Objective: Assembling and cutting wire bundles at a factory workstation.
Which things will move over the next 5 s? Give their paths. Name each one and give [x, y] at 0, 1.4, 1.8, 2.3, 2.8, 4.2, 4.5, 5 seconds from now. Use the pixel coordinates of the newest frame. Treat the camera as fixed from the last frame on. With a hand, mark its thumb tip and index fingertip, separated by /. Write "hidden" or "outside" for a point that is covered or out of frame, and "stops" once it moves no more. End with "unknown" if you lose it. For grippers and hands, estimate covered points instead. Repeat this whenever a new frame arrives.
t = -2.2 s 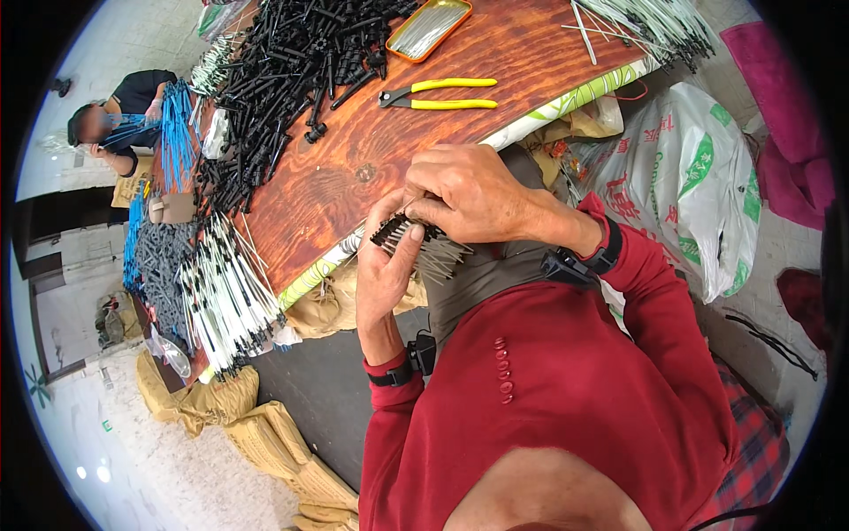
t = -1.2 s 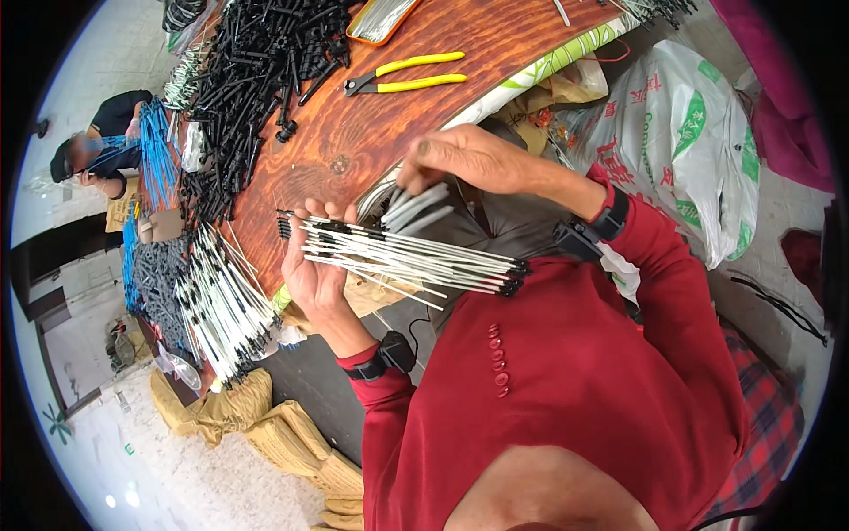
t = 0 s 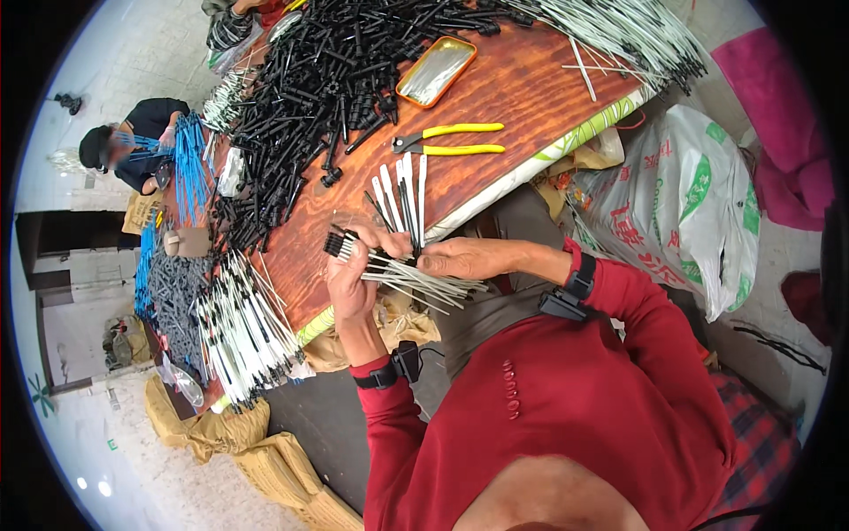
bundle of white ribs with black joints: [401, 259] [406, 217] [406, 212] [392, 211] [399, 214] [413, 209] [416, 211] [421, 209]
left hand: [355, 246]/[371, 244] [432, 231]/[444, 234] [426, 222]/[431, 218] [388, 216]/[401, 208] [389, 207]/[410, 201] [455, 258]/[438, 212] [455, 251]/[441, 209] [454, 246]/[450, 229]
right hand: [421, 271]/[424, 273] [406, 194]/[394, 198] [440, 211]/[416, 205] [425, 263]/[411, 226] [400, 254]/[386, 210] [428, 272]/[409, 247] [431, 267]/[405, 244] [434, 175]/[416, 169]

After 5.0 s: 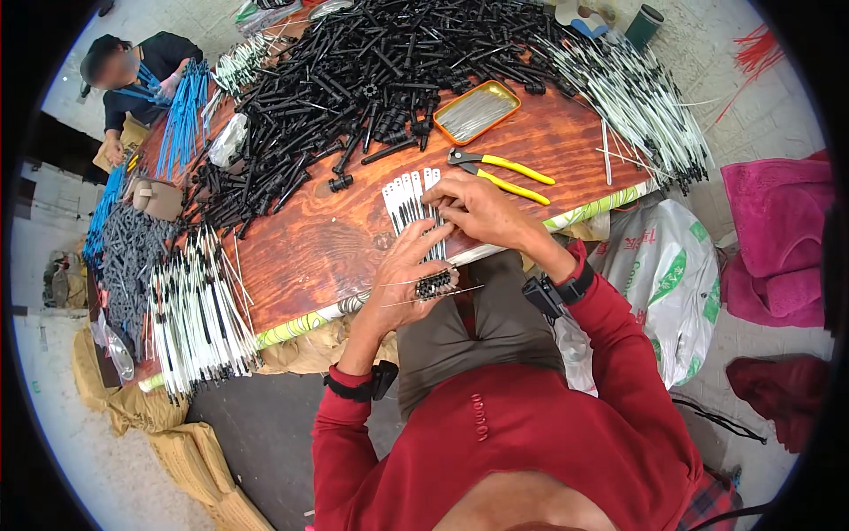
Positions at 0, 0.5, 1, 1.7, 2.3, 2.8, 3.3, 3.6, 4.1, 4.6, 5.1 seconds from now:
bundle of white ribs with black joints: [424, 242] [426, 247] [423, 259] [425, 270] stops
thin metal pin: hidden hidden hidden hidden [471, 96] [450, 104] [440, 216] [441, 216] [435, 217] [430, 218] hidden
left hand: [447, 285]/[449, 269] [447, 294]/[455, 276] [445, 306]/[452, 289] [454, 313]/[456, 302] [455, 308]/[455, 301] [455, 307]/[454, 299] [456, 309]/[455, 300] [456, 308]/[455, 299] [445, 323]/[456, 298] [442, 327]/[455, 300] [450, 330]/[454, 301]
right hand: [446, 212]/[430, 200] [432, 199]/[418, 193] [449, 160]/[442, 156] [475, 110]/[476, 105] [469, 98]/[469, 93] [464, 96]/[463, 93] [442, 222]/[441, 218] [438, 225]/[441, 219] [434, 224]/[436, 218] stops

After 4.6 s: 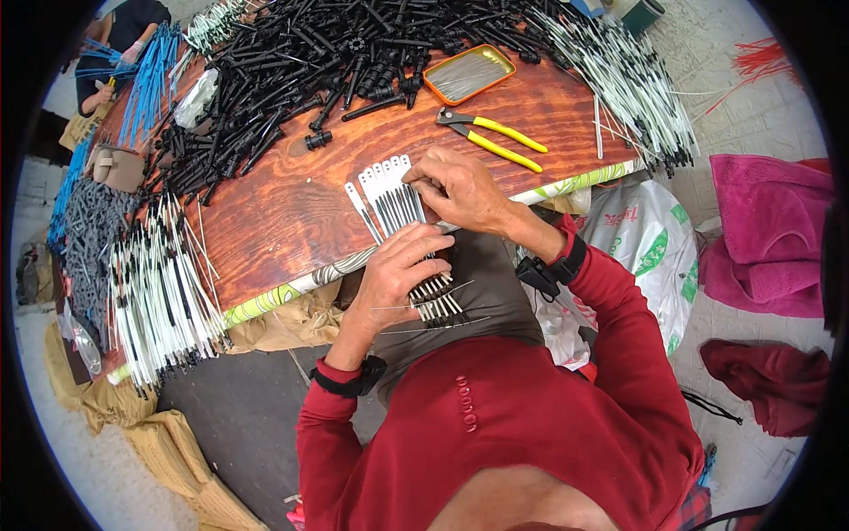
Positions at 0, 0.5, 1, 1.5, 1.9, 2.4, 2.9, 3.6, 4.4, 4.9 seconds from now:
left hand: [427, 298]/[441, 268] [436, 301]/[441, 270] [434, 300]/[442, 271] [435, 299]/[446, 269] [433, 299]/[446, 270] [436, 298]/[445, 270] [436, 300]/[447, 270] [437, 300]/[447, 272] [444, 300]/[453, 273] [438, 303]/[453, 274]
right hand: [421, 184]/[417, 178] [420, 184]/[417, 180] [418, 184]/[412, 182] [414, 191]/[403, 190] [416, 191]/[403, 187] [417, 189]/[407, 186] [416, 191]/[405, 188] [405, 195]/[401, 194] [405, 200]/[398, 200] [401, 200]/[394, 201]

